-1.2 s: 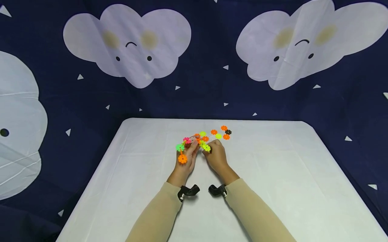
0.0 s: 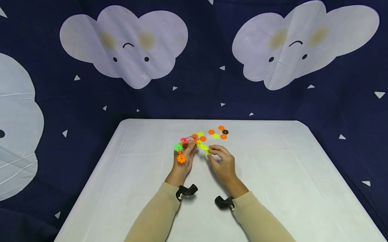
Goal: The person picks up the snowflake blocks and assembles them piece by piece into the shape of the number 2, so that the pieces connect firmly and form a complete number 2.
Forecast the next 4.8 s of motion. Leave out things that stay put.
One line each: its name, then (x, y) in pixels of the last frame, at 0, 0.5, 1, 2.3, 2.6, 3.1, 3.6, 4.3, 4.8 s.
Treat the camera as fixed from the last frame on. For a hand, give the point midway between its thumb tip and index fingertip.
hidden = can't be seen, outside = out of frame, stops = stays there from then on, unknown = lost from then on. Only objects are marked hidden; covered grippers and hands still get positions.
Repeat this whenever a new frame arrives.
orange snowflake block: (224, 136) (224, 136) (224, 136) (224, 136) (224, 136) (223, 139) (217, 149) (209, 155) (208, 156)
right hand: (208, 153) (207, 154) (208, 154) (219, 142) (223, 138) (221, 138) (218, 150) (209, 157) (210, 157)

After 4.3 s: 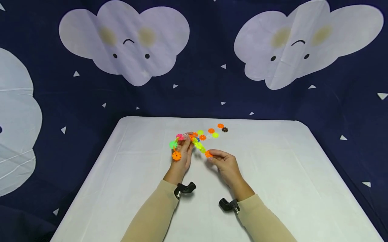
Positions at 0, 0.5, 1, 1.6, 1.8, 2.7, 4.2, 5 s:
multicolored snowflake block chain: (181, 137) (180, 137) (184, 136) (184, 135) (184, 136) (184, 134) (176, 131) (179, 131)
yellow snowflake block: (204, 151) (203, 150) (207, 149) (206, 149) (207, 148) (206, 146) (192, 139) (194, 140)
orange snowflake block: (209, 154) (208, 155) (211, 153) (209, 154) (210, 153) (209, 152) (196, 142) (199, 144)
blue snowflake block: (198, 140) (198, 140) hidden hidden hidden hidden (205, 148) (205, 147)
left hand: (190, 135) (190, 135) (194, 139) (195, 138) (195, 139) (199, 141) (186, 134) (189, 135)
right hand: (209, 156) (209, 156) (212, 154) (211, 154) (213, 153) (210, 153) (203, 148) (204, 149)

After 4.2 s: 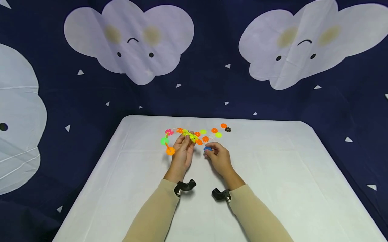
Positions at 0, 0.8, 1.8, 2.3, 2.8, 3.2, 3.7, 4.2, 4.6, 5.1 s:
multicolored snowflake block chain: (179, 130) (183, 131) (186, 130) (185, 129) (174, 128) (175, 126) (172, 125) (174, 123) (177, 124) (178, 125)
yellow snowflake block: (195, 139) (198, 140) (201, 139) (199, 138) (190, 134) (189, 133) hidden hidden hidden hidden
orange snowflake block: (199, 142) (202, 144) (206, 143) (204, 142) (194, 136) (194, 136) (191, 135) (191, 135) (195, 136) (197, 137)
blue snowflake block: (208, 148) (208, 147) (211, 147) (209, 146) (199, 140) (198, 140) (196, 139) (195, 139) (199, 140) (201, 141)
orange snowflake block: (206, 139) (206, 139) (206, 139) (206, 139) (206, 139) (206, 142) (215, 145) (212, 148) (208, 146) (207, 144)
left hand: (189, 134) (192, 135) (200, 137) (203, 142) (195, 136) (193, 134) (190, 133) (190, 133) (193, 134) (196, 134)
right hand: (206, 148) (208, 149) (210, 149) (210, 148) (210, 143) (205, 141) (215, 145) (214, 148) (209, 148) (209, 147)

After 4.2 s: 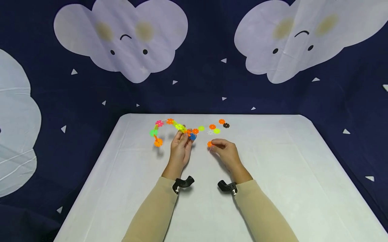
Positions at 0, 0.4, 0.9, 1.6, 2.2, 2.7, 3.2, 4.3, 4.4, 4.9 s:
multicolored snowflake block chain: (170, 121) (174, 121) (175, 123) (175, 123) (176, 126) (176, 126) (177, 129) (180, 121) (181, 120) (187, 114)
orange snowflake block: (189, 132) (192, 133) (195, 134) (195, 135) (197, 135) (197, 135) (198, 135) (198, 134) (199, 134) (202, 133)
blue snowflake block: (193, 136) (197, 137) (199, 138) (199, 139) (202, 139) (201, 139) (204, 138) stops
left hand: (187, 131) (191, 131) (193, 131) (194, 136) (196, 137) (196, 137) (197, 138) (197, 134) (197, 134) (201, 137)

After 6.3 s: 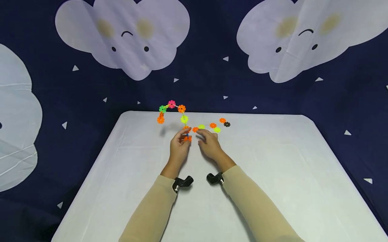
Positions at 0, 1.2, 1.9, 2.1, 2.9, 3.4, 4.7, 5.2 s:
multicolored snowflake block chain: (181, 108) (213, 118) (216, 120) (217, 121) (221, 123) (203, 113) (203, 114) (206, 116)
orange snowflake block: (186, 128) (206, 137) (208, 139) (209, 141) (211, 143) (201, 135) (202, 136) (204, 137)
orange snowflake block: (187, 139) (202, 147) (202, 147) (202, 148) (204, 151) (198, 145) stops
orange snowflake block: (195, 130) (209, 144) (208, 148) (208, 149) (209, 153) (203, 143) (204, 143) (205, 145)
white snowflake block: (211, 131) (211, 131) (211, 131) (211, 131) (211, 131) (211, 131) (212, 138) (210, 141)
left hand: (191, 134) (205, 143) (207, 145) (208, 146) (209, 149) (202, 142) stops
right hand: (198, 136) (211, 144) (210, 149) (211, 150) (211, 152) (218, 138) (213, 138) (211, 141)

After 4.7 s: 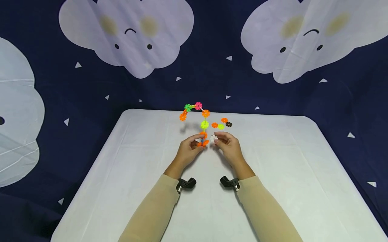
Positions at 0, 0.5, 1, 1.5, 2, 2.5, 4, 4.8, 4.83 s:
multicolored snowflake block chain: (206, 114) (208, 115) (210, 117) (208, 116) (207, 115) (208, 115) (211, 118) (215, 119) (215, 120)
yellow snowflake block: (221, 126) (221, 126) (221, 126) (221, 126) (221, 128) hidden (219, 142) stops
right hand: (215, 138) (213, 141) (214, 143) (219, 137) (222, 128) (221, 133) (219, 142) stops

